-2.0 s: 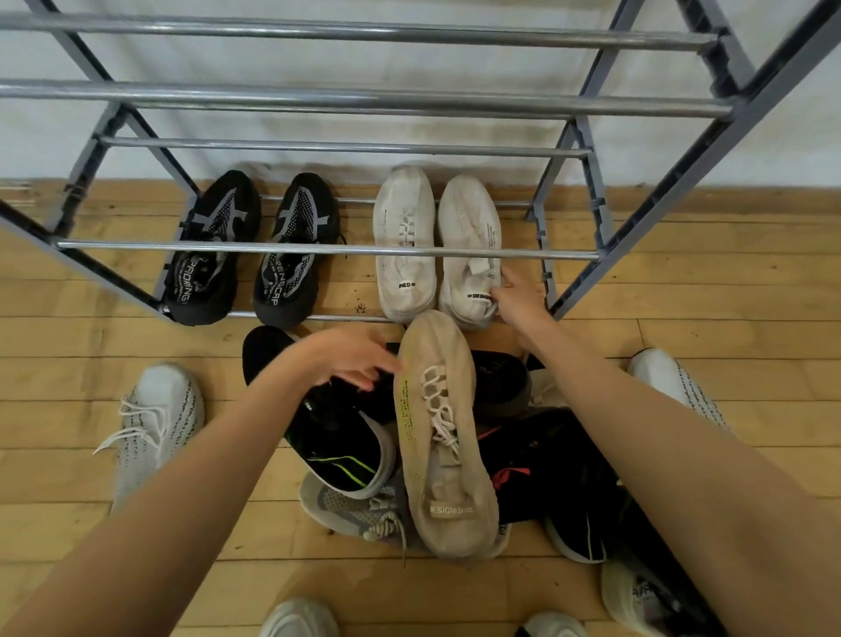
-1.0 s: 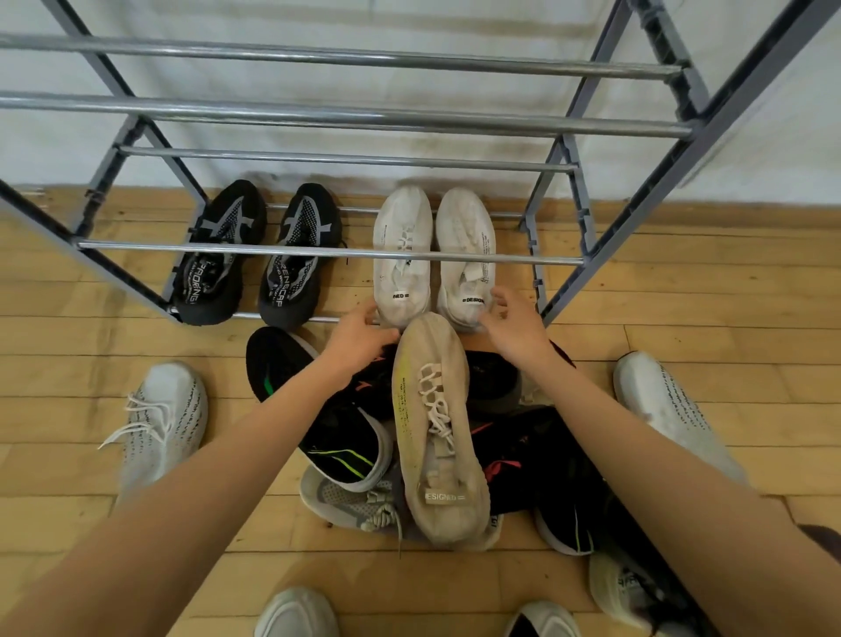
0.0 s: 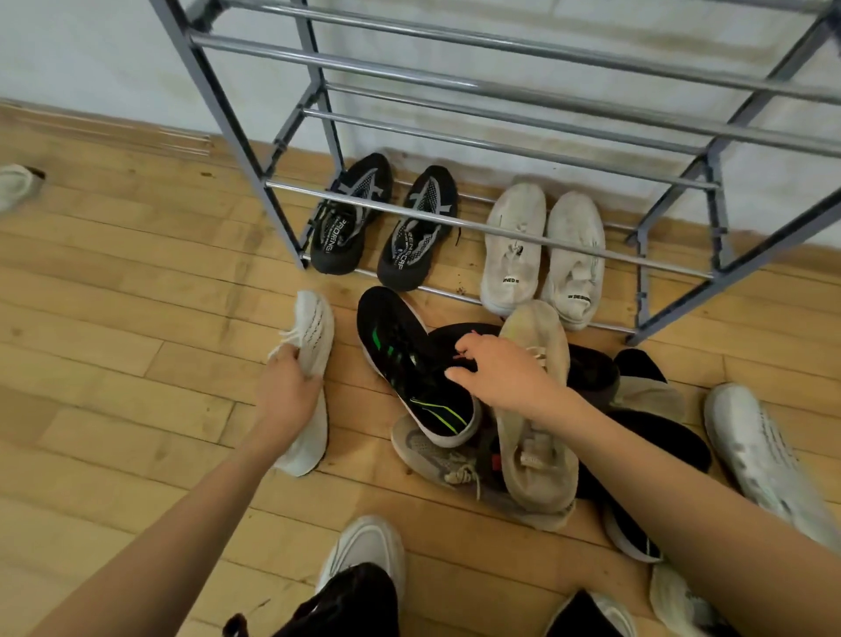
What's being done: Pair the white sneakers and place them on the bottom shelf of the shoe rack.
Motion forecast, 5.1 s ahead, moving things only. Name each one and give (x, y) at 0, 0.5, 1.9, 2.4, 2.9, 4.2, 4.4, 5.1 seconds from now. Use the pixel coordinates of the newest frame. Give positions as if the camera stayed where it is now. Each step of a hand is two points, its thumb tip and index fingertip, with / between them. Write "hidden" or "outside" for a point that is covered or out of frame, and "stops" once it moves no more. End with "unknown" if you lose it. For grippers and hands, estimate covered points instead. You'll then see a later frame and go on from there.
white knit sneaker with green stripe: (309, 374) (492, 360) (656, 406) (663, 406) (686, 378) (471, 233) (472, 230) (435, 196)
white knit sneaker with green stripe: (769, 460) (769, 460) (756, 481) (739, 487) (785, 398) (568, 262) (568, 261) (540, 212)
left hand: (314, 375)/(304, 357) (504, 388)/(498, 352) (666, 434)/(641, 384) (651, 441)/(649, 389) (641, 424)/(655, 364) (456, 274)/(443, 244) (461, 285)/(448, 242) (420, 276)/(400, 230)
right hand: (443, 362)/(454, 338) (509, 339)/(525, 323) (772, 461)/(812, 479) (786, 489)/(784, 495) (840, 420)/outside (587, 289)/(582, 278) (589, 297)/(579, 292) (572, 279)/(592, 219)

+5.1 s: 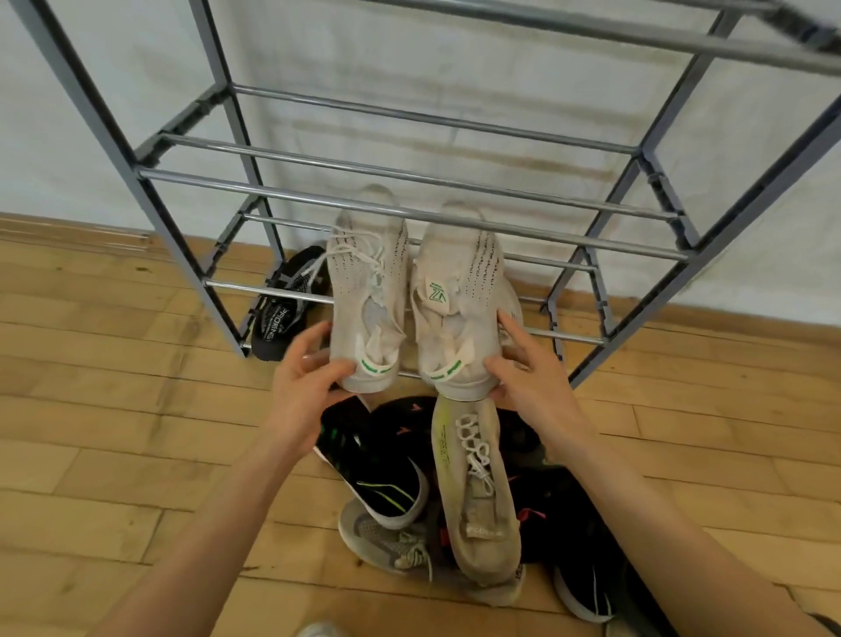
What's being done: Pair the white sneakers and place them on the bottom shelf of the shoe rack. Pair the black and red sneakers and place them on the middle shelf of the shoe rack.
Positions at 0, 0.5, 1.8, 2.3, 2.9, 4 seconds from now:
white knit sneaker with green stripe: (368, 289) (277, 244) (278, 256) stops
white knit sneaker with green stripe: (457, 299) (374, 243) (347, 251) stops
beige sneaker: (476, 475) (476, 475) (476, 475) (476, 470) (420, 456) (377, 447)
black and red sneaker: (549, 506) (549, 506) (549, 506) (549, 506) (549, 506) (538, 521)
black sneaker with orange logos: (411, 423) (411, 423) (411, 423) (411, 423) (491, 430) (578, 451)
left hand: (358, 362)/(337, 320) (248, 283)/(251, 250) (443, 412)/(412, 365) (487, 485)/(443, 425) (404, 469)/(388, 415) (470, 500)/(468, 464)
right hand: (489, 354)/(499, 303) (401, 268)/(408, 236) (480, 365)/(476, 337) (524, 453)/(531, 427) (518, 422)/(526, 420) (662, 472)/(650, 463)

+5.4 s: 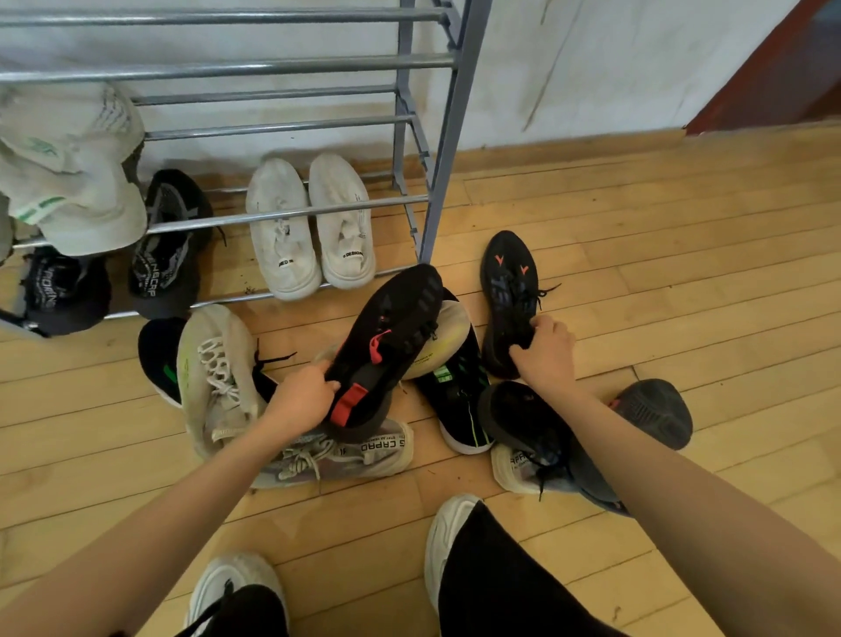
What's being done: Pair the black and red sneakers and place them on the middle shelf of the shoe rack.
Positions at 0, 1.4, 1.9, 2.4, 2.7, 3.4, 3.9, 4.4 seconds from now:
black and red sneaker: (384, 348) (389, 344) (389, 344) (389, 356) (379, 351) (330, 279) (251, 194) (197, 125)
black and red sneaker: (641, 423) (587, 328) (499, 297) (477, 321) (473, 317) (443, 305) (324, 149) (247, 78)
left hand: (337, 379)/(339, 355) (501, 349)/(511, 359) (458, 372)/(439, 323) (363, 409)/(358, 386) (331, 407)/(345, 362) (311, 365)/(312, 325) (255, 290)/(259, 267) (221, 191)/(228, 187)
right hand: (512, 346)/(530, 325) (558, 304)/(579, 297) (475, 378)/(485, 302) (467, 381)/(482, 325) (472, 393)/(483, 343) (471, 394)/(477, 328) (398, 268)/(396, 197) (366, 172)/(347, 145)

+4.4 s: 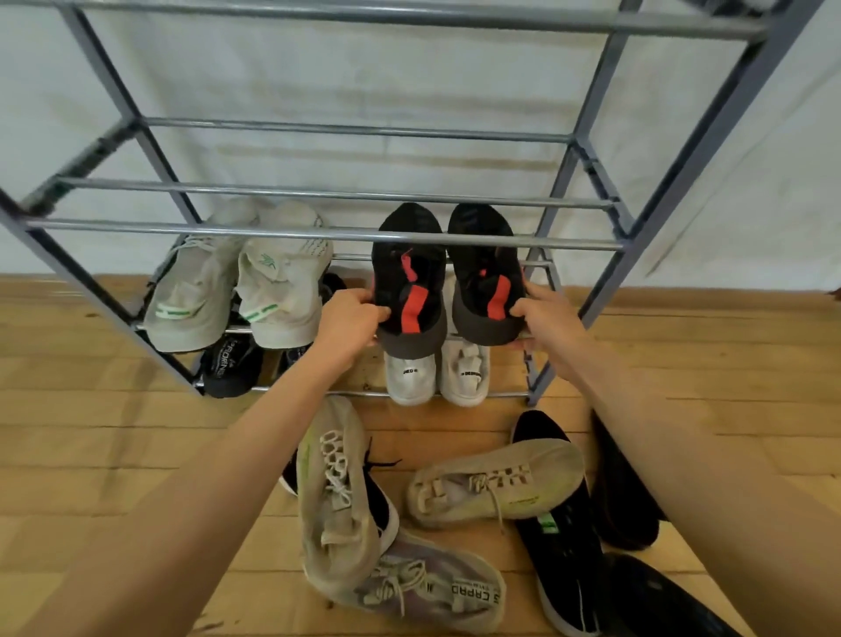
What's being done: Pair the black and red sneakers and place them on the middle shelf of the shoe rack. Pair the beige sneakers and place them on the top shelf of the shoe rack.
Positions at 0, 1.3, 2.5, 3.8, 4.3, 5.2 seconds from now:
beige sneaker: (336, 489) (335, 489) (363, 475) (268, 207) (135, 141) (107, 147)
beige sneaker: (497, 483) (492, 488) (512, 470) (414, 151) (254, 133) (223, 162)
black and red sneaker: (410, 280) (407, 297) stops
left hand: (388, 312)/(393, 309) (333, 522)/(296, 515) (353, 585)/(338, 530) (260, 314)/(246, 267) (110, 193)/(117, 184) (78, 187)/(84, 181)
right hand: (513, 314)/(500, 290) (467, 501)/(471, 501) (465, 521)/(468, 492) (441, 251)/(423, 227) (308, 163)/(300, 165) (258, 163)/(259, 170)

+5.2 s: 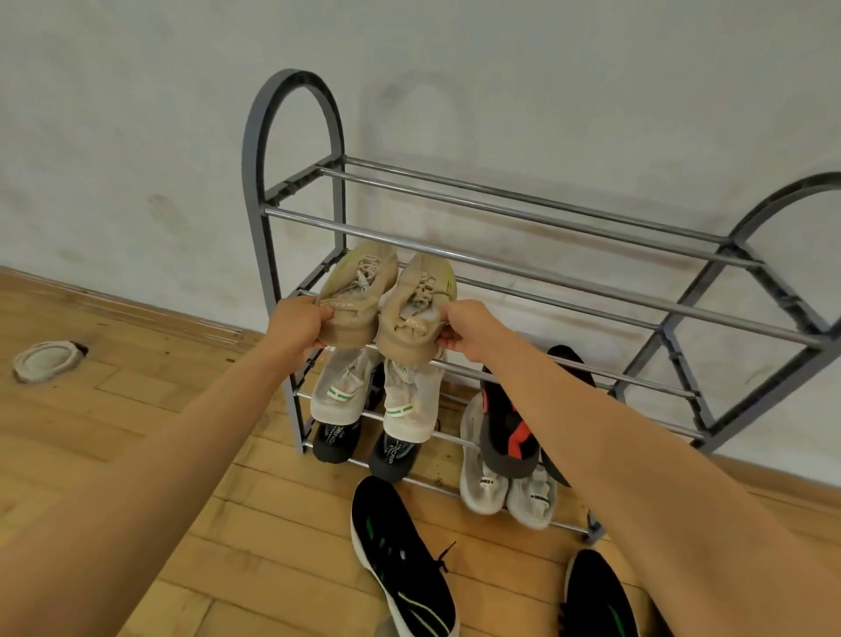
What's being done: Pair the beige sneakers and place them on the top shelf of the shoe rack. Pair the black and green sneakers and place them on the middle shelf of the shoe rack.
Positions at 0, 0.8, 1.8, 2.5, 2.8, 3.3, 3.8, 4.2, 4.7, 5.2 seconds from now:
black and green sneaker: (402, 562) (402, 562) (402, 560) (484, 612) (514, 630) (514, 629) (503, 617) (503, 618) (500, 627) (515, 609)
black and green sneaker: (598, 602) (598, 602) (598, 602) (598, 602) outside outside outside outside outside outside
left hand: (330, 310)/(337, 310) (397, 385)/(389, 345) (425, 599)/(380, 554) outside/(475, 620) outside/(492, 619) outside/(494, 623) outside/(470, 627) outside/(473, 632) outside outside/(476, 636)
right hand: (437, 313)/(431, 312) (458, 352)/(468, 326) (448, 583)/(452, 566) outside outside outside outside/(606, 635) outside/(602, 624) outside outside

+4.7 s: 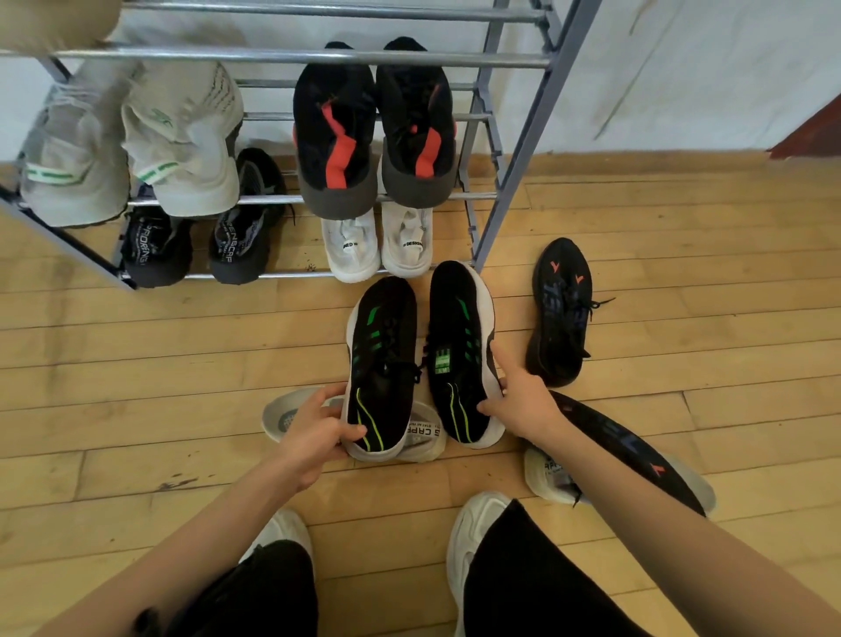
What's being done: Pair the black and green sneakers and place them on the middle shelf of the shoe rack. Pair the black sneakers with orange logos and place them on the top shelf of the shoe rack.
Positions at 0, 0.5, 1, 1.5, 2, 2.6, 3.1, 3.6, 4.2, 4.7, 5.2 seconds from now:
black and green sneaker: (382, 368) (382, 346) (361, 213) (285, 4) outside outside outside (293, 20) stops
black and green sneaker: (461, 353) (471, 327) (492, 194) (447, 28) (432, 5) (433, 30) (436, 34) (421, 38) stops
black sneaker with orange logos: (624, 453) (624, 453) (624, 453) (624, 453) (624, 453) (624, 453) (624, 453) (624, 453) (595, 467) (469, 339) (463, 344)
left hand: (364, 433)/(356, 388) (354, 442)/(347, 382) (337, 360)/(314, 282) (277, 161)/(248, 86) (273, 35)/(285, 9) (271, 6)/(284, 2) outside (368, 292)/(372, 251) (417, 448)/(425, 395) (384, 350)/(391, 353) (436, 371)/(431, 366)
right hand: (478, 404)/(491, 339) (492, 414)/(521, 338) (519, 319)/(576, 211) (491, 102)/outside outside outside outside/(477, 7) (496, 236)/(485, 203) (537, 456)/(532, 383) (450, 381)/(401, 359) (544, 347)/(554, 323)

